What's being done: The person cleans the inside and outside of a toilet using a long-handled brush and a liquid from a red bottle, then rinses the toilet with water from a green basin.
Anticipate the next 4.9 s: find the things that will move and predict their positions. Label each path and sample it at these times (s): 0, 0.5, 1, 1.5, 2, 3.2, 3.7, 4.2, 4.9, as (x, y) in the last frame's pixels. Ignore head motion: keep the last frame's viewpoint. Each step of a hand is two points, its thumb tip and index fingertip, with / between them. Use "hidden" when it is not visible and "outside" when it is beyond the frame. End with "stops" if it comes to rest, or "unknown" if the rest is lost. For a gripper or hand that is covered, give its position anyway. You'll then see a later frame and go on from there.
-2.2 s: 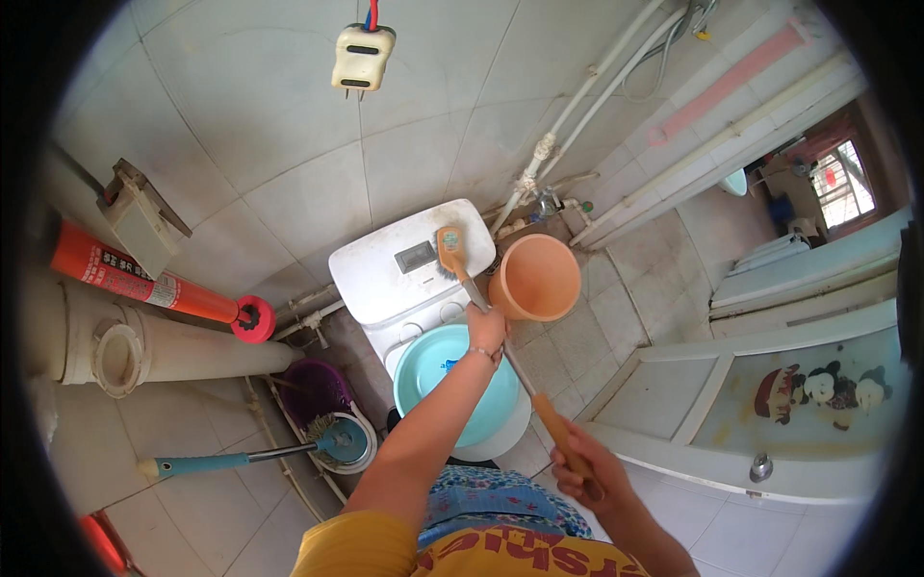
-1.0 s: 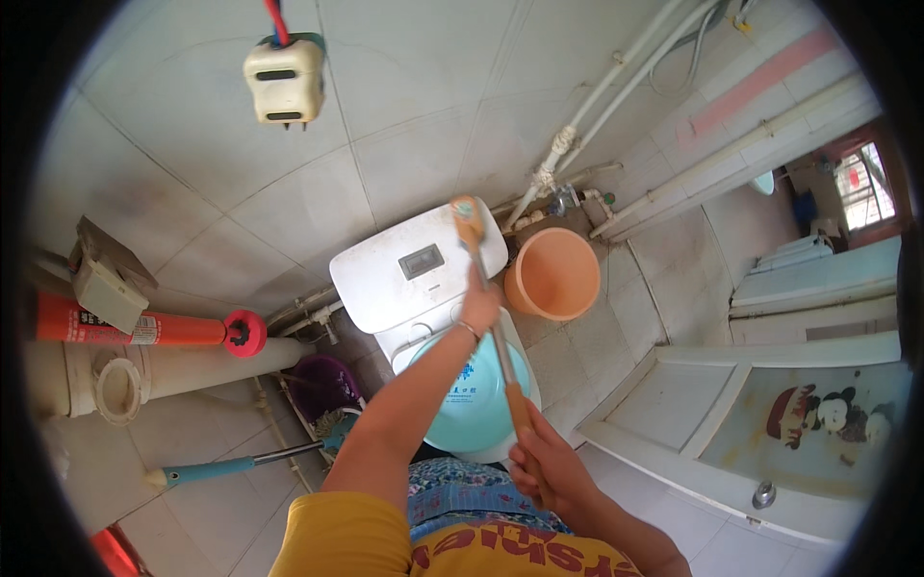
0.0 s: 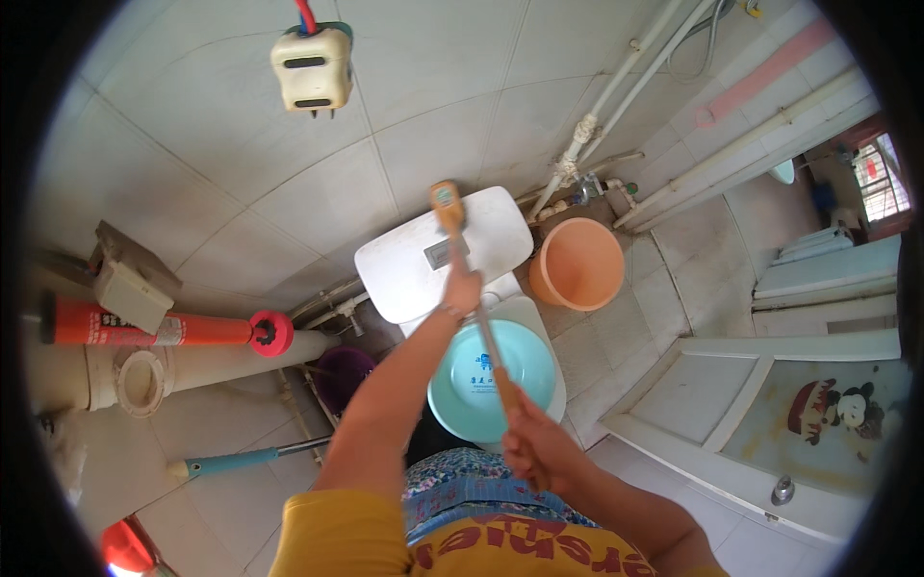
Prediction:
long-handled orange scrub brush: (488, 336) (513, 332) (497, 344) (512, 402) (542, 389) (485, 431) (479, 432) (483, 431) (517, 393)
left hand: (482, 279)/(460, 245) (490, 273)/(466, 237) (481, 282)/(457, 250) (491, 348)/(458, 319) (531, 329)/(508, 289) (475, 381)/(447, 351) (461, 389)/(433, 359) (475, 387)/(450, 356) (504, 350)/(487, 314)
right hand: (511, 419)/(510, 394) (520, 416)/(517, 392) (506, 428)/(500, 403) (548, 496)/(542, 470) (556, 477)/(550, 453) (541, 508)/(532, 485) (541, 503)/(531, 481) (534, 498)/(520, 479) (550, 477)/(538, 459)

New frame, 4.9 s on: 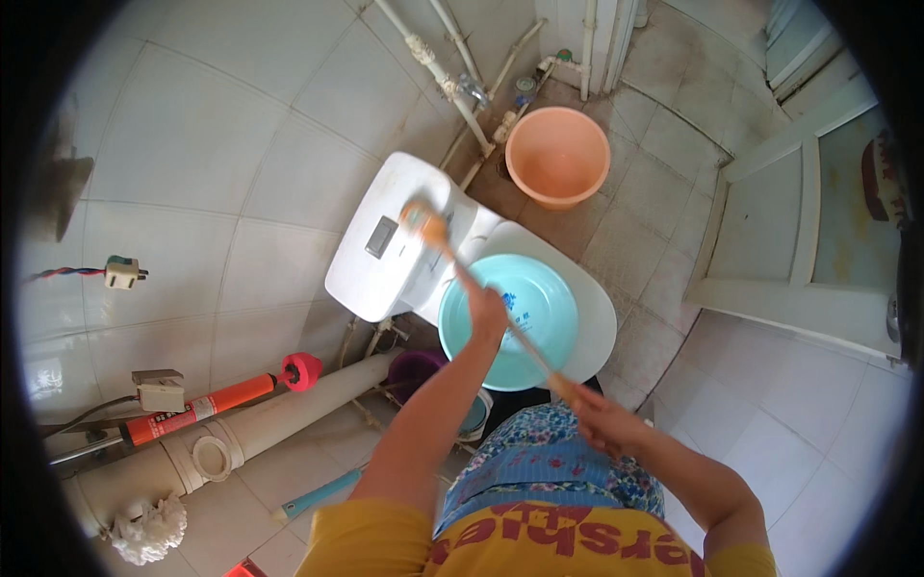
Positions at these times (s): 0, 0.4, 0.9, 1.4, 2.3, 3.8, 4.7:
long-handled orange scrub brush: (508, 326) (471, 384) (499, 321) (437, 263) (483, 254) (444, 407) (420, 396)
left hand: (487, 288)/(452, 265) (452, 359)/(421, 355) (481, 267)/(445, 249) (428, 225)/(403, 209) (479, 209)/(452, 177) (437, 373)/(414, 377) (443, 416)/(458, 411)
right hand: (571, 406)/(564, 387) (540, 441)/(534, 417) (544, 407)/(543, 385) (468, 341)/(469, 327) (517, 324)/(507, 315) (464, 439)/(476, 425) (458, 413)/(458, 399)

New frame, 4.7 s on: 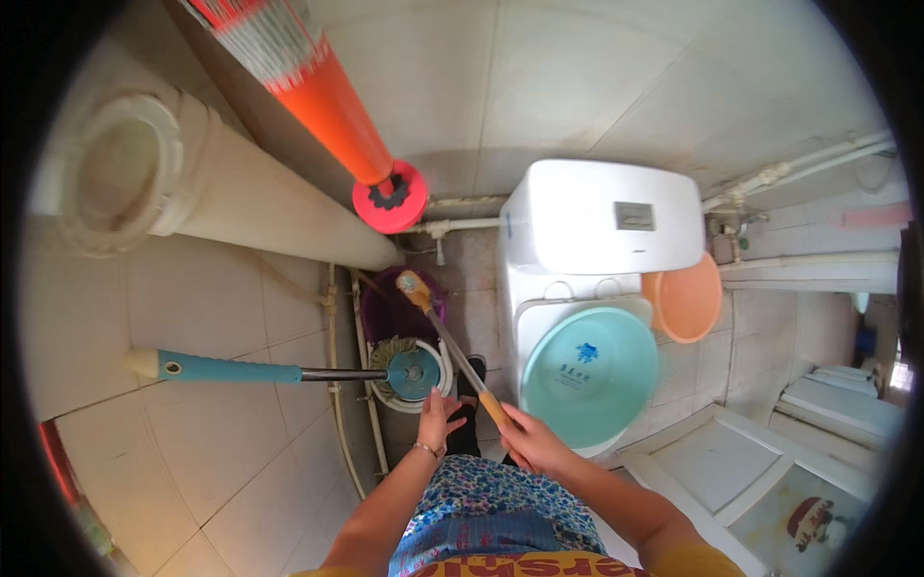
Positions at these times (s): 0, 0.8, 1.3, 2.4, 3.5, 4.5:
long-handled orange scrub brush: (462, 364) (608, 406) (609, 388) (651, 343) (674, 344) (679, 396)
left hand: (437, 390)/(441, 390) (601, 325)/(586, 311) (596, 305)/(592, 304) (640, 261)/(627, 232) (651, 264)/(642, 226) (674, 322)/(662, 283)
right hand: (503, 426)/(499, 405) (643, 541)/(649, 494) (641, 533)/(654, 482) (680, 466)/(653, 449) (701, 450)/(681, 422) (685, 505)/(671, 478)

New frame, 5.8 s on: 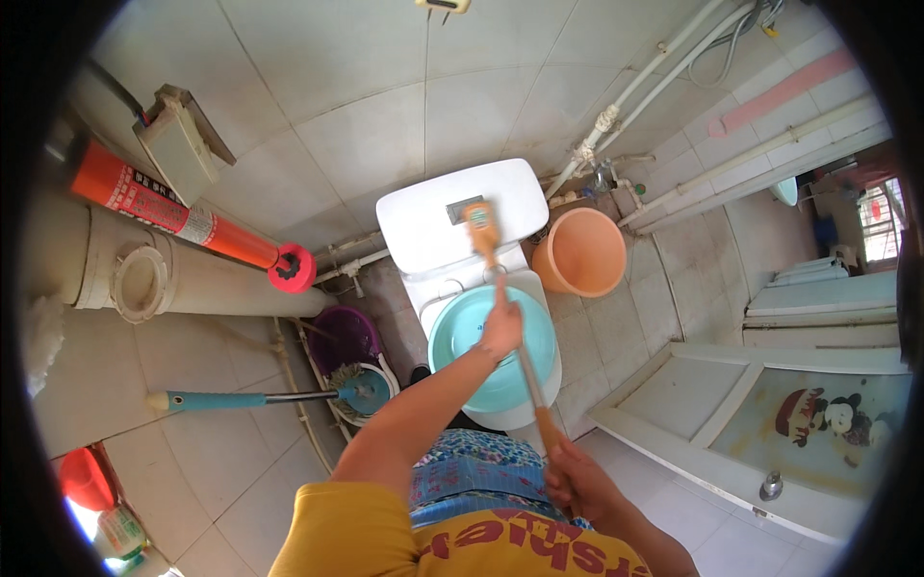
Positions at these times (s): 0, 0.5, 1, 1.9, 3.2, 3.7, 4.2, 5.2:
long-handled orange scrub brush: (524, 361) (512, 372) (499, 378) (413, 356) (407, 352) (422, 345) (427, 340) (467, 301)
left hand: (499, 313)/(479, 282) (508, 326)/(488, 297) (493, 334)/(477, 303) (383, 449)/(376, 456) (373, 441)/(365, 451) (386, 426)/(378, 436) (381, 428)/(379, 440) (420, 356)/(432, 383)
right hand: (545, 457)/(537, 437) (553, 463)/(548, 441) (535, 460)/(527, 442) (429, 310)/(413, 323) (434, 302)/(419, 321) (452, 291)/(434, 309) (444, 295)/(436, 309) (490, 246)/(488, 254)

